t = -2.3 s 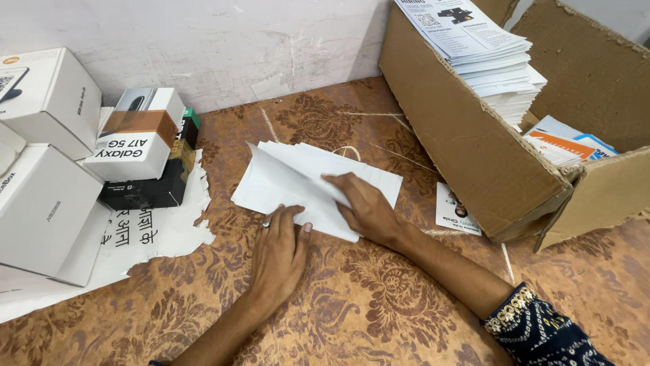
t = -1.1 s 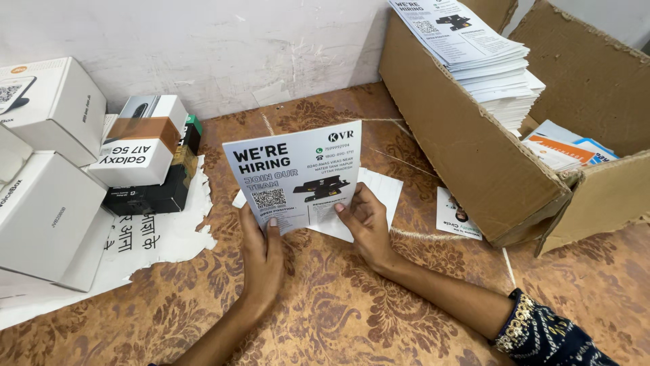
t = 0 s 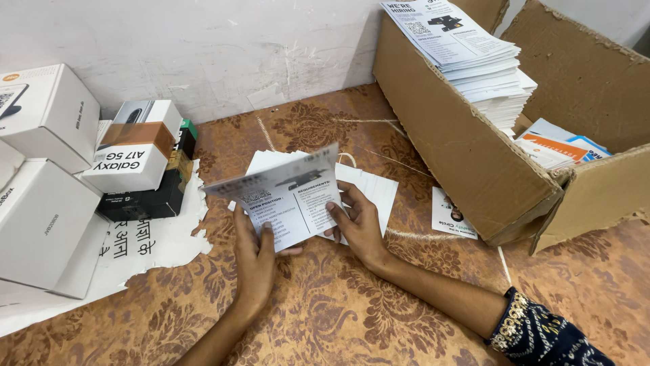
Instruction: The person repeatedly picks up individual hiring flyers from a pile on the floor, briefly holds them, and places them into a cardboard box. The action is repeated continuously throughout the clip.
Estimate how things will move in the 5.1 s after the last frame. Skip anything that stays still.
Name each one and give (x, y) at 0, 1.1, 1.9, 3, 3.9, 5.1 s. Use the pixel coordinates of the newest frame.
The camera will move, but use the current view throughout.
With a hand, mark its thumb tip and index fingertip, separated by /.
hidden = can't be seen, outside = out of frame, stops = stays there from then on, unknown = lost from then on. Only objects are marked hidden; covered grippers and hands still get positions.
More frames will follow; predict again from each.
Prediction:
hiring flyer: (284, 198) (270, 167) (477, 10) (443, 33) stops
hiring flyer: hidden hidden hidden hidden (296, 190) (271, 221)
left hand: (265, 229)/(242, 194) (264, 224)/(241, 195) (273, 222)/(262, 196) (275, 226)/(275, 206) (305, 249)/(308, 230) (255, 223)/(256, 217)
right hand: (329, 205)/(330, 186) (325, 208)/(332, 174) (537, 4)/outside (506, 39)/(508, 16) (340, 214)/(361, 162) (328, 197)/(339, 170)

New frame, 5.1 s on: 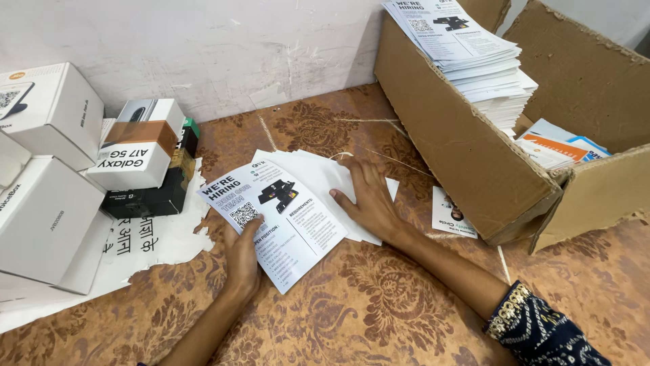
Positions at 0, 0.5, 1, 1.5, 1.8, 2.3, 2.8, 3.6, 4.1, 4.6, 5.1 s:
hiring flyer: (274, 219) (281, 225) (281, 223) (269, 241) (280, 225) (301, 206) (274, 170) outside (447, 26) (466, 22) (466, 22)
hiring flyer: (325, 183) (322, 184) (324, 166) (276, 213) (280, 217) (301, 204) (274, 168) outside (447, 26) (466, 22) (466, 22)
left hand: (259, 219)/(260, 214) (265, 221)/(248, 203) (262, 219)/(232, 199) (251, 212)/(247, 201) (258, 221)/(254, 213) (267, 220)/(265, 214) (254, 214)/(255, 202) (268, 214)/(273, 200) (270, 215)/(280, 207) (272, 219)/(278, 205) (308, 235)/(305, 215)
right hand: (331, 195)/(342, 168) (340, 192)/(360, 156) (357, 170)/(357, 166) (315, 228)/(311, 200) (323, 205)/(322, 183) (335, 203)/(332, 190) (324, 209)/(320, 193) outside (503, 33)/(516, 17) (507, 36)/(547, 17) unknown

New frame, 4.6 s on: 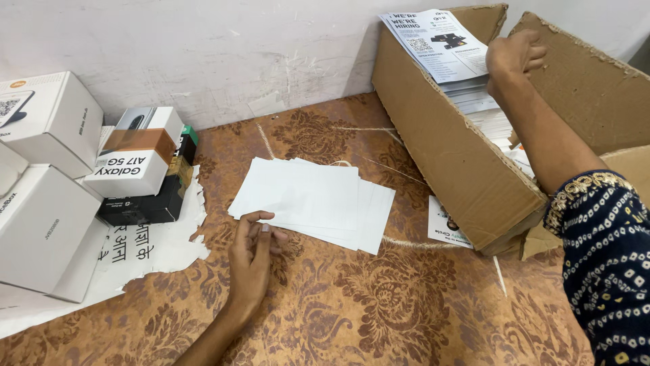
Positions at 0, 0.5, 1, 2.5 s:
pile of white-backed flyers: (312, 203) (312, 203) (312, 203) (280, 164)
left hand: (267, 230)/(273, 215) (304, 246)/(301, 225) (297, 248)/(294, 225) (277, 237)/(258, 200)

